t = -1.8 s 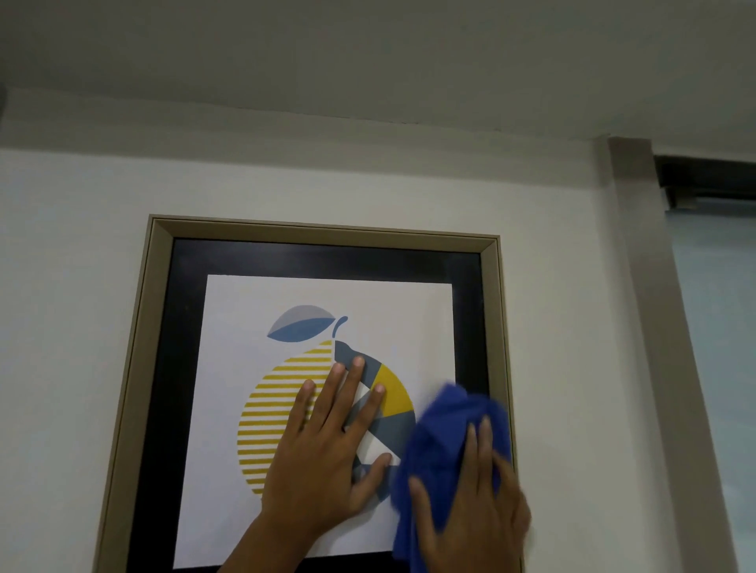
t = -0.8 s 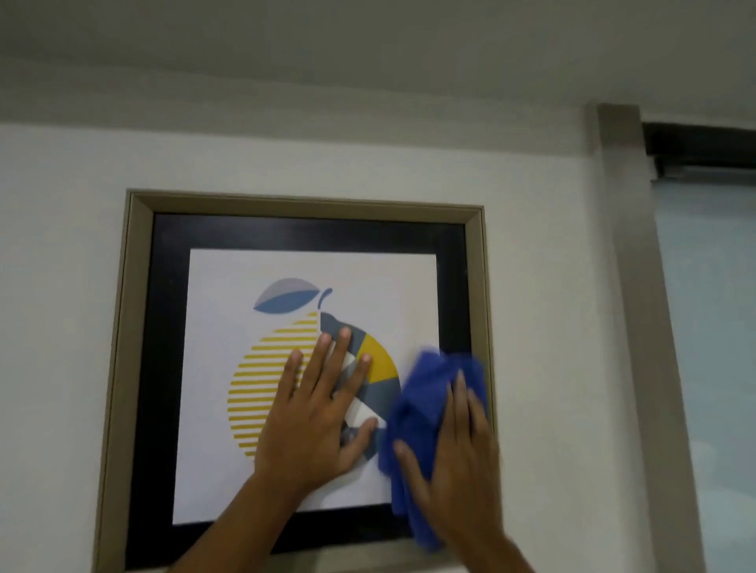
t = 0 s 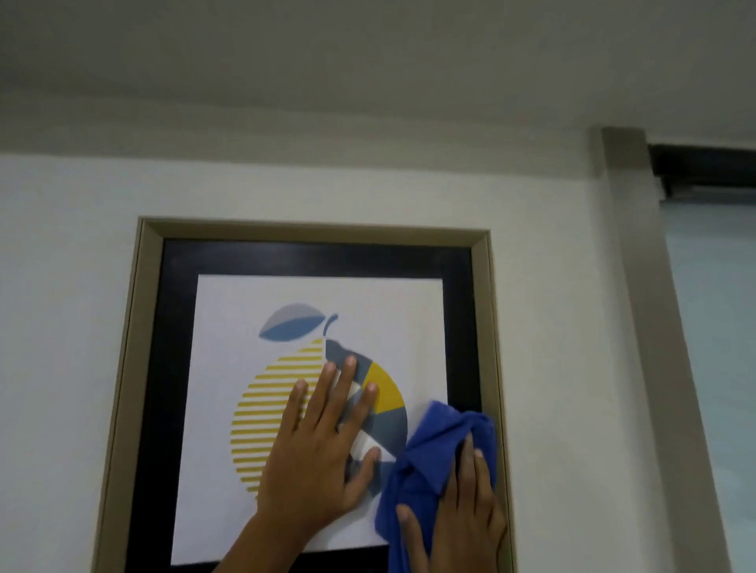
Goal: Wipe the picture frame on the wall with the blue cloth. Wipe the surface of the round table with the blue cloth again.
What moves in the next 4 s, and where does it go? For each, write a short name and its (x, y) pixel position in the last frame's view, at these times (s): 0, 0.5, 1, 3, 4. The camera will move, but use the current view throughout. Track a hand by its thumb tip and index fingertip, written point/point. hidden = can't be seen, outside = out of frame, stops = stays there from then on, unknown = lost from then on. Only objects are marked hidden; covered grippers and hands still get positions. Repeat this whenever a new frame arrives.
blue cloth: (435, 484) (437, 340) (438, 450) outside hidden
left hand: (371, 454)/(367, 384) (376, 455)/(366, 392) (375, 456)/(367, 388) outside unknown
right hand: (405, 476)/(454, 421) (417, 341)/(456, 307) (403, 417)/(457, 360) outside unknown

